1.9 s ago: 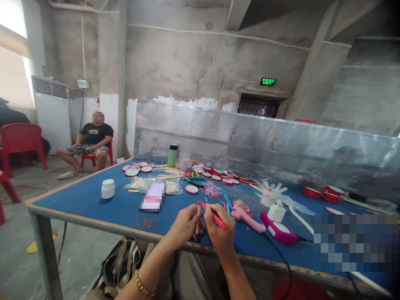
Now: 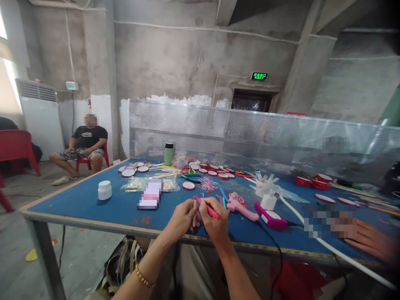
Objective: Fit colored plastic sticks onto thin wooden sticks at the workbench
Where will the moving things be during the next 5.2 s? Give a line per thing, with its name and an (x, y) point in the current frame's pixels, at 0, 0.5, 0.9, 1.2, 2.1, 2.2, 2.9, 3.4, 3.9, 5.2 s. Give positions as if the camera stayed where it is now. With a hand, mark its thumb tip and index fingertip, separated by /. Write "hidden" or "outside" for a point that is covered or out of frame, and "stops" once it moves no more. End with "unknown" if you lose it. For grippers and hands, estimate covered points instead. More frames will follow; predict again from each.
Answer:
red marker pen: (208, 209) (209, 209) (208, 210) (207, 209) (208, 210) (208, 210) (208, 210) (208, 209) (216, 205) (213, 206)
right hand: (204, 202)/(201, 207) (205, 201)/(200, 206) (205, 202)/(200, 206) (203, 201)/(199, 205) (203, 202)/(200, 207) (203, 203)/(200, 207) (202, 202)/(198, 205) (204, 202)/(200, 206) (209, 196)/(207, 196) (208, 203)/(205, 204)

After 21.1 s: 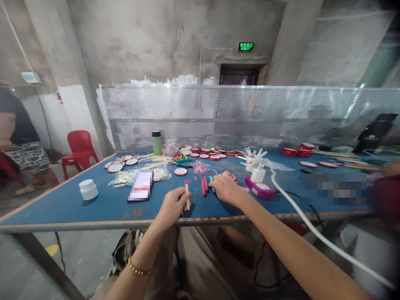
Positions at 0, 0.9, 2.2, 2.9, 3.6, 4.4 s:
mint green marker pen: (212, 183) (215, 181) (203, 191) stops
right hand: (216, 185)/(213, 189) (218, 177)/(214, 178) (198, 188)/(196, 188) stops

